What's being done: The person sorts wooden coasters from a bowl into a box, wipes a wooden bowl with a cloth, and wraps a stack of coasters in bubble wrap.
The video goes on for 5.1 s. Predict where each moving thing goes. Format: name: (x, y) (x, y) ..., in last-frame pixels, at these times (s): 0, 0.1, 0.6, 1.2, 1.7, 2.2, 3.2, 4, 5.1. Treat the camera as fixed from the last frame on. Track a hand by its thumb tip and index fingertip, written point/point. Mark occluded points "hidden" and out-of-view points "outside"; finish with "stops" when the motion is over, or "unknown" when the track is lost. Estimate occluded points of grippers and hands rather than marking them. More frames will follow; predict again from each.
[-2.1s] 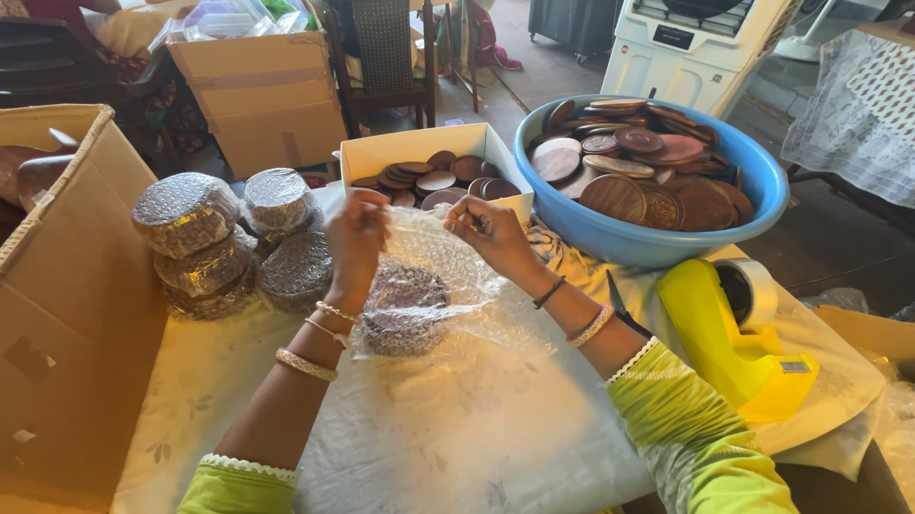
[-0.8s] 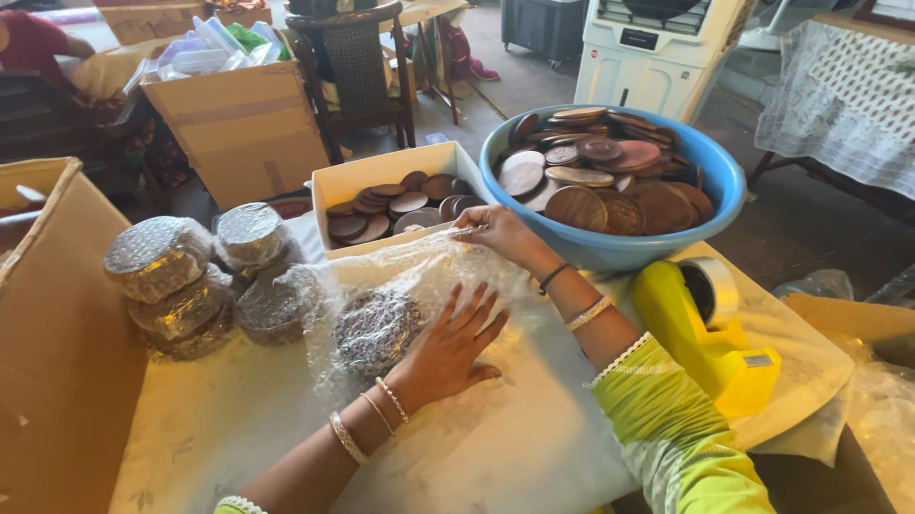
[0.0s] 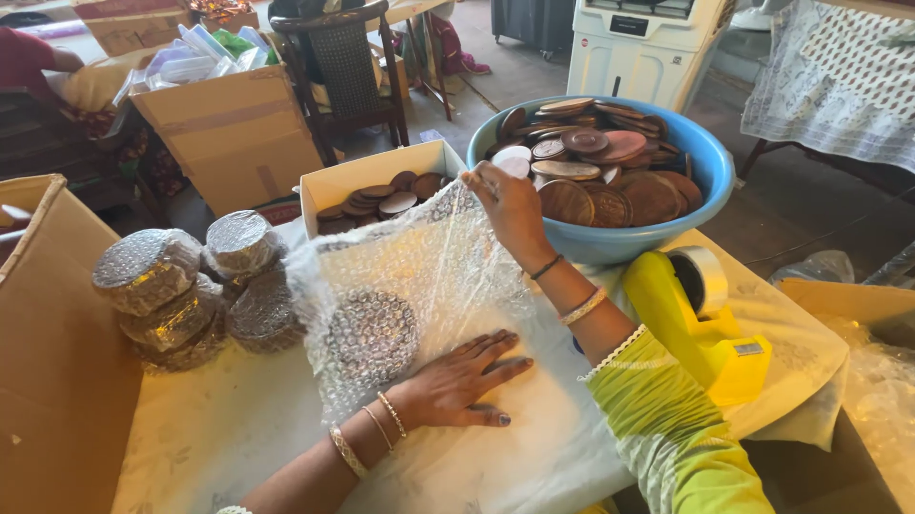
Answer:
clear bubble wrap sheet: (407, 286) (403, 287) (314, 394) (332, 396) (361, 400) (366, 426) stops
round wooden coaster stack: (370, 336) (370, 336) (370, 336) (370, 336) (370, 336) (382, 322) (371, 344) (375, 350) (384, 301)
left hand: (507, 423)/(527, 360) (506, 405)/(522, 346) (414, 314)/(426, 258) (289, 249)/(303, 255) (388, 341)/(370, 313) (380, 353)/(372, 337) (358, 343)/(340, 332) (363, 377)/(346, 315) (372, 391)/(366, 365)
right hand: (463, 180)/(474, 183) (462, 178)/(468, 190) (460, 406)/(453, 401) (442, 406)/(450, 400) (409, 268)/(418, 291) (391, 310)/(398, 293) (375, 333)/(374, 312) (382, 343)/(396, 311) (397, 300)/(391, 260)

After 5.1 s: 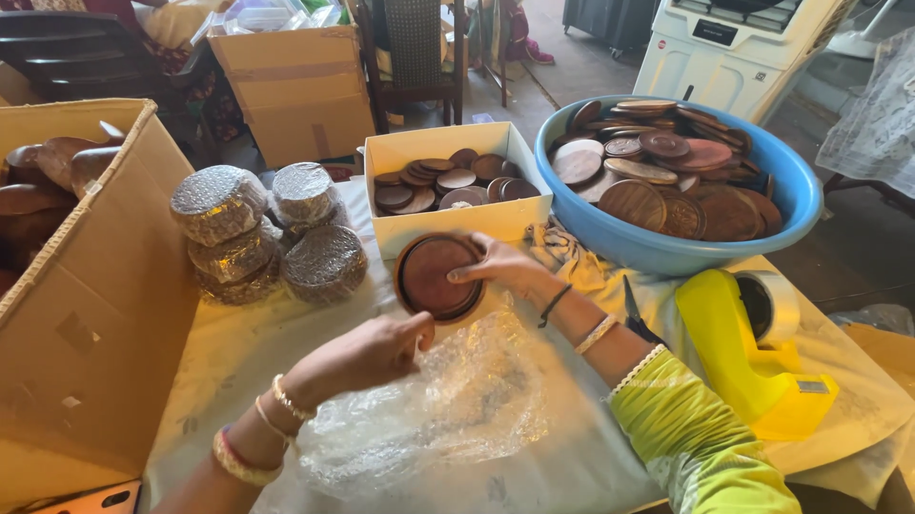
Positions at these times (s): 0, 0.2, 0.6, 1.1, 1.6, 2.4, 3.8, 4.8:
clear bubble wrap sheet: (426, 400) (426, 382) (430, 346) (414, 345) (418, 337) (423, 336) (438, 342) (441, 346)
round wooden coaster stack: (439, 277) (462, 237) (435, 251) (416, 300) (429, 308) (431, 311) (447, 312) (449, 314)
left hand: (421, 363)/(418, 336) (402, 304)/(408, 303) (403, 266)/(411, 261) (391, 266)/(406, 258) (385, 251)/(401, 249) (405, 254)/(410, 230) (430, 325)/(441, 315) (434, 329)/(442, 269)
right hand: (452, 278)/(449, 238) (472, 247)/(478, 202) (448, 273)/(454, 203) (442, 312)/(412, 299) (461, 318)/(430, 319) (474, 354)/(438, 319) (447, 243)/(429, 234) (436, 240)/(436, 232)

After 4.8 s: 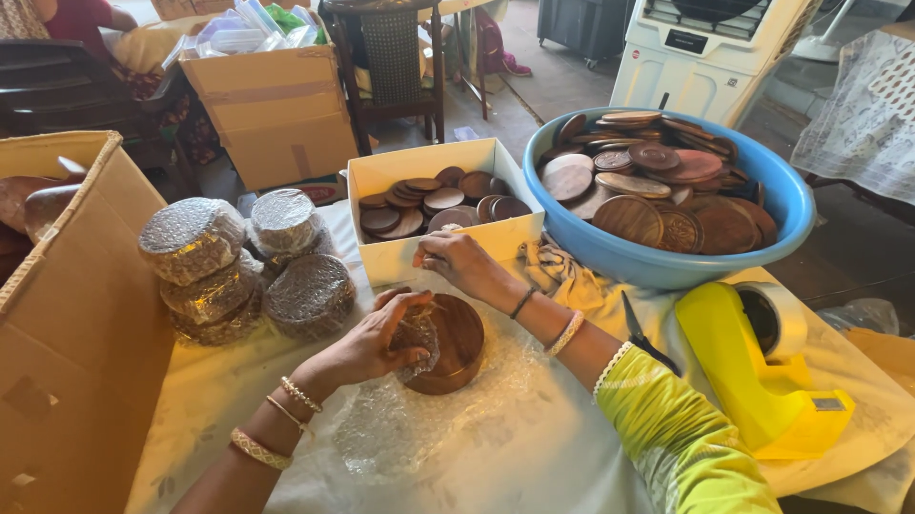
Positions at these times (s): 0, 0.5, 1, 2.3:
right hand: (421, 266)/(420, 258) (431, 313)/(413, 294) (471, 267)/(473, 261) (475, 294)/(467, 284)

